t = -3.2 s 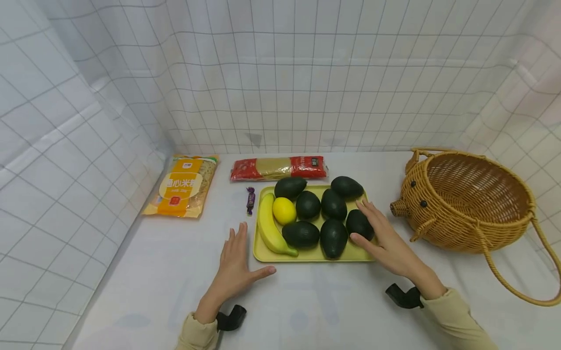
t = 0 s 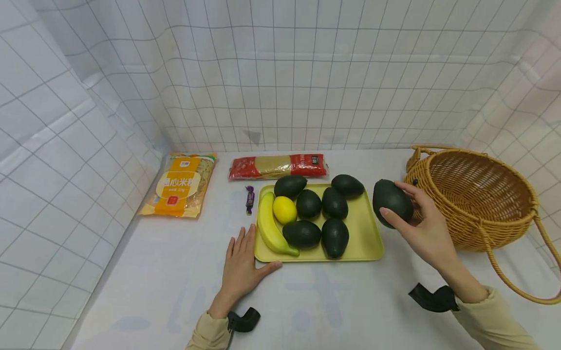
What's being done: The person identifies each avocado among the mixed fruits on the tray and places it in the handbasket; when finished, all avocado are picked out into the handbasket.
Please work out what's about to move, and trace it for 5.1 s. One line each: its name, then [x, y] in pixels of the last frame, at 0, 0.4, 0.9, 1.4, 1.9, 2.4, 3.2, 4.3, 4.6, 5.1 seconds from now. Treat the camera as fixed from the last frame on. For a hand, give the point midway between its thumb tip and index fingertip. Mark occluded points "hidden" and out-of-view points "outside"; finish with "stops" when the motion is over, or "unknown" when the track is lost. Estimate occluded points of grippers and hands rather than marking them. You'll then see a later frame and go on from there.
dark green avocado: [392, 203] [417, 190] [461, 166] [477, 166] [480, 169] [477, 173] hidden [442, 188] stops
right hand: [380, 198] [404, 186] [449, 160] [461, 157] [468, 159] [469, 162] [461, 166] [370, 198] [350, 208] [331, 218]

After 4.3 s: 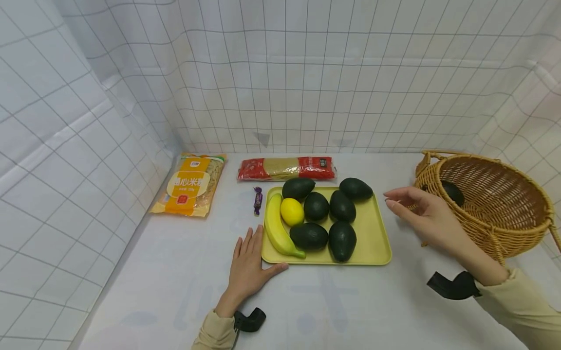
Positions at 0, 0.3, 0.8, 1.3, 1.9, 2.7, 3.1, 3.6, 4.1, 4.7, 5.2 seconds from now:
dark green avocado: [342, 240] [342, 240] [342, 240] [342, 240] [342, 241] [345, 243] [349, 244] [352, 240] [354, 233] [359, 215] [381, 190]
right hand: [378, 202] [357, 211] [338, 220] [331, 227] [328, 229] [331, 231] [334, 231] [338, 227] [338, 221] [344, 204] [368, 180]

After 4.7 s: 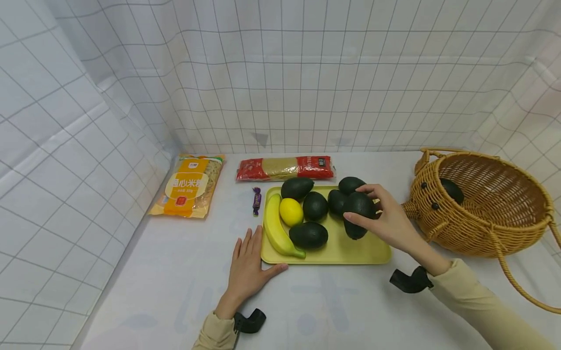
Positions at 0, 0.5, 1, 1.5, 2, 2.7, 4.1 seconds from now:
dark green avocado: [359, 215] [380, 190] [411, 170] [454, 158] [486, 157] [501, 166] hidden
right hand: [343, 204] [367, 179] [403, 161] [442, 149] [469, 142] [487, 147] [466, 164]

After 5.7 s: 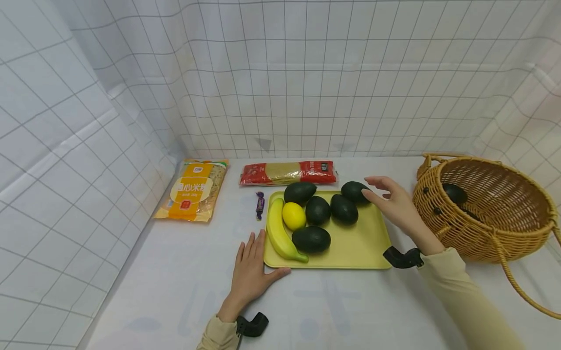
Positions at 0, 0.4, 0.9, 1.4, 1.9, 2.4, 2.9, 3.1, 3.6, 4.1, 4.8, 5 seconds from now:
dark green avocado: [356, 193] [356, 193] [356, 192] [356, 191] [357, 192] [358, 194] [361, 197] [363, 197] [361, 191] [359, 181] [364, 157] [368, 152]
right hand: [355, 186] [346, 182] [341, 185] [343, 184] [345, 184] [345, 184] [347, 187] [350, 185] [348, 178] [349, 169] [356, 145] [360, 139]

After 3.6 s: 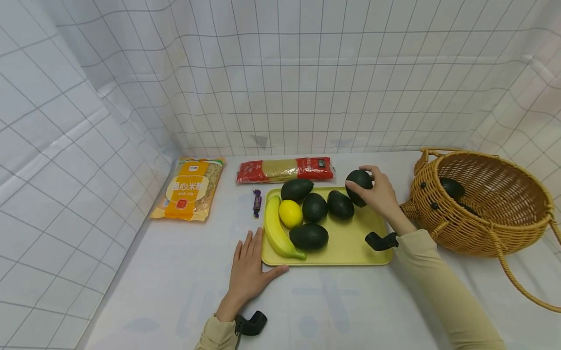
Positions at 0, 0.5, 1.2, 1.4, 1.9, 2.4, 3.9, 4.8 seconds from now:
dark green avocado: [359, 188] [356, 178] [360, 154] [365, 148] [391, 129] [429, 126] [479, 172] hidden
right hand: [345, 175] [346, 165] [353, 141] [357, 135] [384, 116] [423, 113] [463, 156] [432, 162]

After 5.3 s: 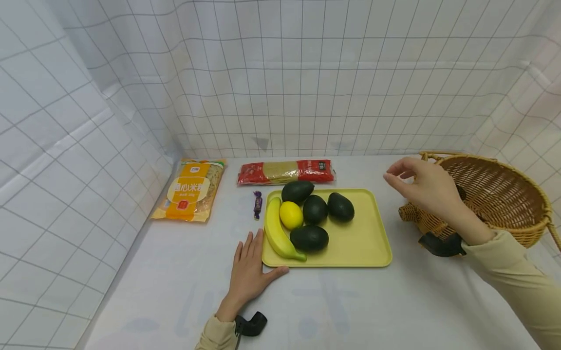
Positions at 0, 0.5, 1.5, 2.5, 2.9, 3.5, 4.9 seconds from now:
dark green avocado: [341, 207] [341, 207] [341, 207] [343, 209] [346, 212] [351, 219] [353, 214]
right hand: [379, 175] [344, 181] [325, 197] [328, 202] [333, 209] [338, 216] [338, 211]

